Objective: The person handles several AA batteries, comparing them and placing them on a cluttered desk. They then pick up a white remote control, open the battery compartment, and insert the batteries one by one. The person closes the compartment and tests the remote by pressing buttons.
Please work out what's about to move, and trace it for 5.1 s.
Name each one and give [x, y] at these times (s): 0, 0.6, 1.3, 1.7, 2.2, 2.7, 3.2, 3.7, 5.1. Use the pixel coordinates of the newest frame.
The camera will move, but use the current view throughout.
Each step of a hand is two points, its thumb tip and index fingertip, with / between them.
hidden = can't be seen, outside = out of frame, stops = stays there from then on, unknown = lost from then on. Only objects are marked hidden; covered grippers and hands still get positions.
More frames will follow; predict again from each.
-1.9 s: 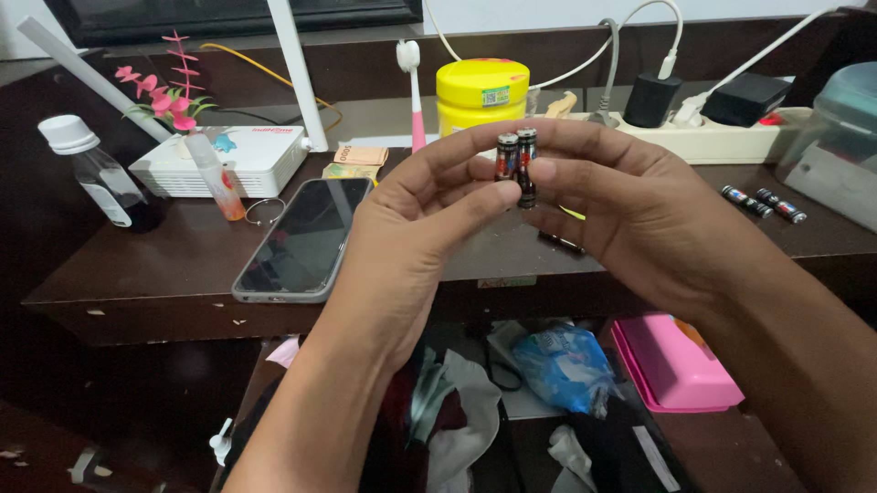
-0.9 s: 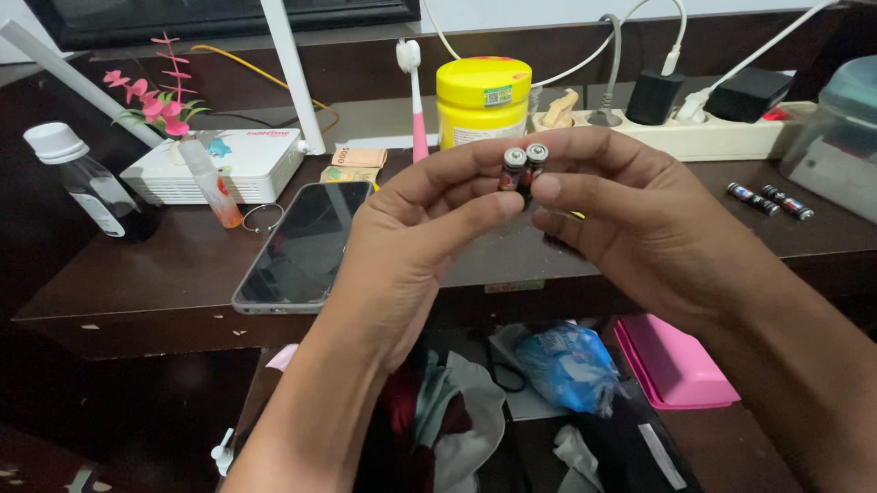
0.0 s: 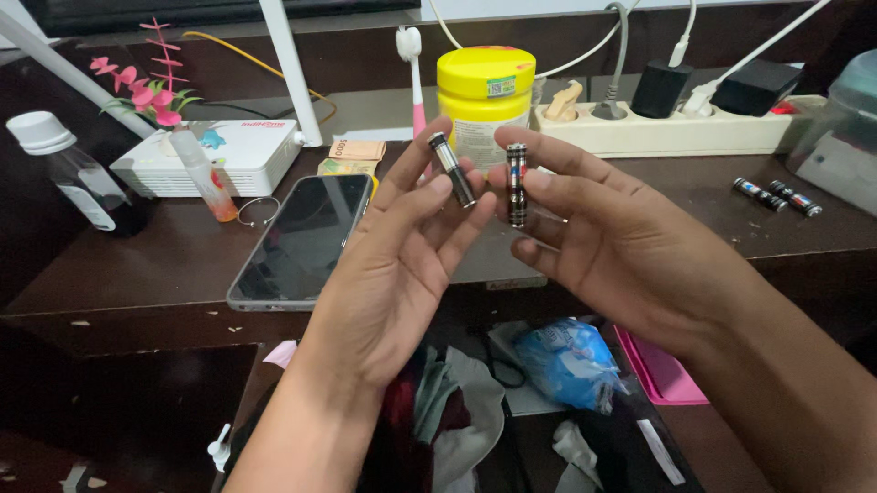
black ABC battery: [452, 170] [484, 234] [502, 235] [493, 248] [495, 240] [425, 238] [421, 248] [414, 245] [425, 236]
black ABC battery: [517, 185] [520, 243] [526, 221] [525, 228] [531, 229] [441, 232] [440, 233] [426, 233] [434, 239]
black ABC battery: [572, 232] [572, 232] [572, 232] [572, 232] [572, 232] [572, 232] [572, 232] [572, 232] [533, 246]
left hand: [433, 185]/[446, 129] [494, 260]/[483, 204] [512, 260]/[492, 187] [513, 266]/[505, 200] [513, 261]/[504, 201] [429, 249]/[420, 229] [442, 257]/[420, 222] [430, 258]/[428, 216] [530, 254]/[533, 234]
right hand: [539, 178]/[501, 142] [547, 237]/[510, 205] [547, 238]/[529, 187] [533, 255]/[527, 190] [529, 255]/[532, 184] [442, 231]/[436, 208] [441, 233]/[442, 209] [433, 230]/[426, 198] [605, 246]/[605, 224]

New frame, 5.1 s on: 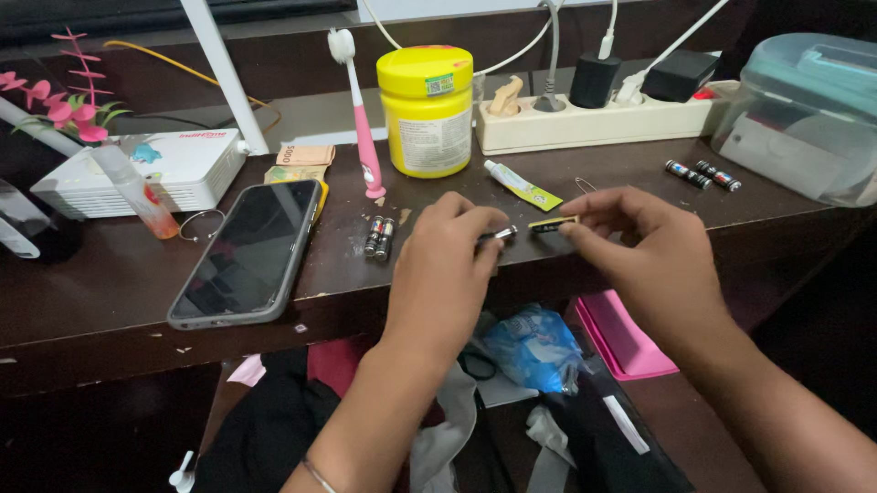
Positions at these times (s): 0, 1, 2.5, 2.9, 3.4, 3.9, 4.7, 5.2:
black ABC battery: [499, 236] [513, 193] [514, 207] [516, 205] [521, 218] [513, 224] [503, 207] [502, 208]
black and gold alkaline battery: [552, 223] [557, 208] [546, 220] [546, 219] [539, 221] [531, 229] [522, 207] [529, 210]
left hand: [497, 244]/[500, 224] [508, 224]/[504, 185] [501, 204]/[512, 166] [505, 204]/[516, 158] [517, 218]/[520, 172] [518, 224]/[501, 172] [465, 202]/[504, 178] [490, 246]/[515, 207]
right hand: [570, 233]/[570, 212] [573, 238]/[587, 209] [565, 257]/[557, 183] [567, 248]/[551, 180] [559, 259]/[544, 189] [527, 299]/[520, 172] [521, 268]/[510, 155] [522, 279]/[514, 153]

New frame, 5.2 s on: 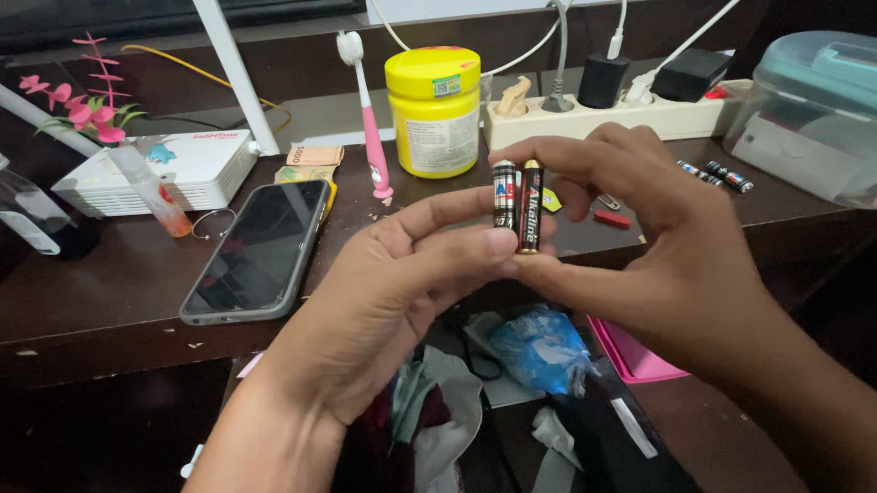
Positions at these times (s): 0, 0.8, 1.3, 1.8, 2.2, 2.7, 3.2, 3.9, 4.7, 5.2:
black ABC battery: [504, 204] [514, 192] [525, 217] [530, 219] [517, 221] [518, 234] stops
black and gold alkaline battery: [530, 207] [542, 195] [543, 217] [544, 219] [531, 222] [530, 234] stops
black ABC battery: [699, 174] [699, 174] [699, 174] [699, 174] [699, 174] [699, 174] [699, 174] [750, 173] outside outside
black ABC battery: [729, 177] [729, 177] [729, 177] [729, 177] [729, 177] [729, 177] [729, 177] [783, 198] [876, 237] [865, 197]
left hand: [492, 242]/[517, 204] [501, 225]/[534, 191] [539, 237]/[516, 215] [506, 230]/[489, 211] [507, 240]/[500, 213] [508, 238]/[504, 220] [498, 232]/[501, 224] [565, 196]/[569, 180] [780, 196]/[765, 186] [781, 193]/[766, 154]
right hand: [524, 275]/[517, 149] [534, 263]/[531, 143] [540, 276]/[530, 186] [540, 252]/[533, 197] [530, 252]/[517, 205] [641, 192]/[630, 158] [700, 181]/[723, 172] [732, 194]/[755, 181] [814, 235]/outside outside

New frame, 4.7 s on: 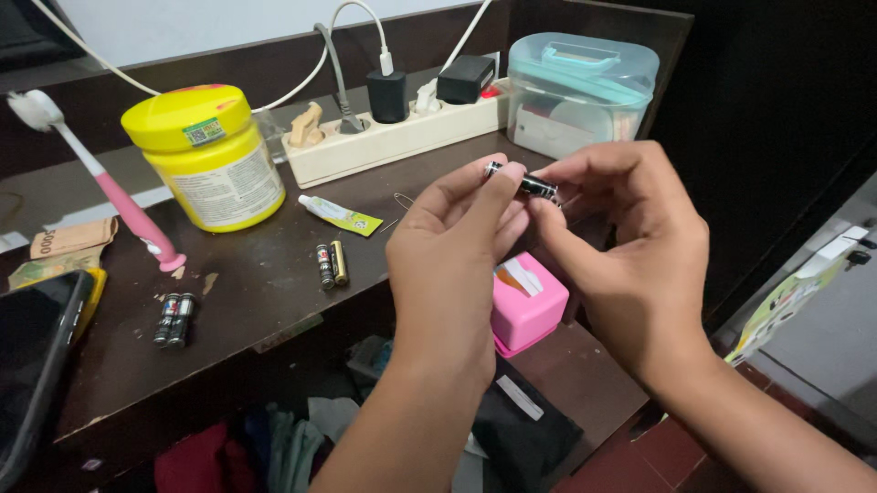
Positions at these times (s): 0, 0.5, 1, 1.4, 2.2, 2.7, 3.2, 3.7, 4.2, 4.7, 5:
black ABC battery: [522, 179] [489, 180] [487, 180] [474, 181] [439, 193] [441, 212] [410, 219] hidden hidden hidden hidden
black ABC battery: [560, 196] [546, 166] [528, 182] [518, 184] [504, 188] [535, 211] [525, 205] [588, 210] [856, 255] outside outside
left hand: [503, 175]/[501, 167] [494, 175]/[485, 141] [510, 202]/[494, 155] [503, 205]/[487, 159] [488, 215]/[484, 180] [465, 226]/[455, 193] [457, 223]/[443, 186] [508, 226]/[503, 184] [752, 270]/[757, 212] outside outside
right hand: [535, 202]/[564, 167] [572, 196]/[586, 136] [549, 211]/[554, 159] [533, 212]/[540, 165] [502, 217]/[514, 166] [556, 217]/[540, 177] [563, 218]/[555, 227] [623, 210]/[597, 226] outside/[805, 228] outside outside

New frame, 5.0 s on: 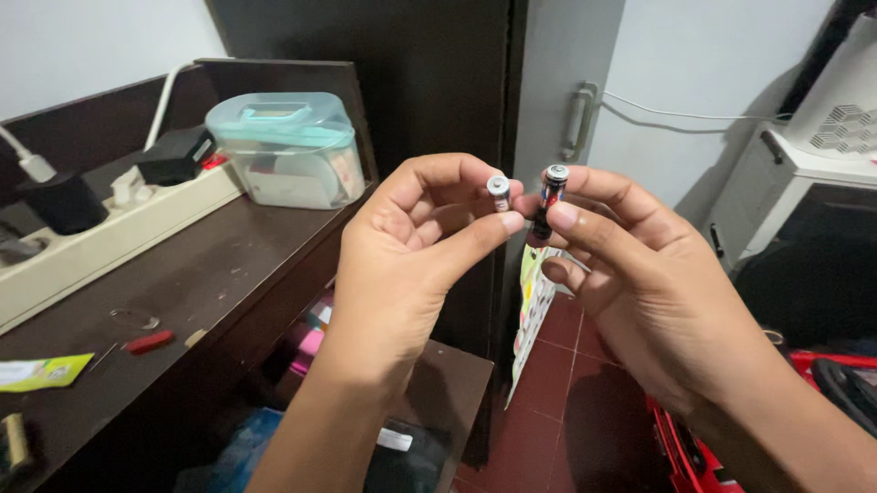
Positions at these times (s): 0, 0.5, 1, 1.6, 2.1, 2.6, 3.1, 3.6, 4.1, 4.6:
black ABC battery: [500, 193] [503, 183] [504, 183] [512, 180] [515, 177] [527, 177] [528, 180] [526, 182] [513, 183] [464, 195]
black ABC battery: [548, 203] [551, 202] [555, 203] [565, 185] [575, 176] [571, 189] [564, 194] [565, 196] [545, 193] [487, 201]
left hand: [511, 220]/[492, 177] [513, 209]/[498, 161] [511, 200]/[496, 155] [514, 196]/[507, 146] [506, 189]/[501, 127] [540, 199]/[525, 140] [547, 206]/[523, 146] [546, 210]/[524, 150] [523, 208]/[525, 166] [487, 211]/[499, 193]
right hand: [570, 211]/[555, 185] [567, 209]/[553, 189] [572, 210]/[561, 187] [591, 193]/[568, 172] [602, 188]/[582, 136] [592, 193]/[577, 144] [586, 203]/[567, 146] [590, 208]/[571, 150] [560, 218]/[549, 142] [490, 249]/[480, 167]

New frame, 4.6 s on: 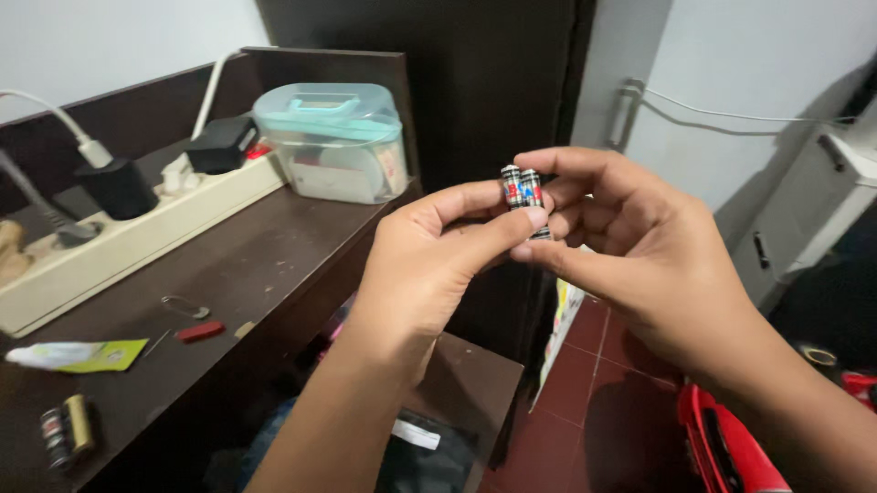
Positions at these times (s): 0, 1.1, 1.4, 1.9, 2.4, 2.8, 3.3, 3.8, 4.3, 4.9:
black ABC battery: [514, 196] [446, 188] [386, 193] [301, 189] [294, 191] [342, 213] stops
black ABC battery: [534, 203] [468, 195] [415, 198] [324, 189] [316, 192] [335, 206] stops
left hand: [529, 213]/[538, 195] [461, 194]/[480, 195] [414, 204]/[429, 200] [290, 219]/[306, 211] [295, 223]/[312, 211] [326, 208]/[323, 189] [525, 183]/[489, 113] [571, 213]/[514, 112] [550, 215]/[517, 110] [419, 157]/[404, 62]
right hand: [531, 251]/[521, 167] [476, 245]/[452, 159] [420, 248]/[395, 167] [335, 215]/[321, 185] [329, 216]/[309, 188] [472, 102]/[503, 26] [546, 121]/[617, 52] [544, 130]/[611, 57] stops

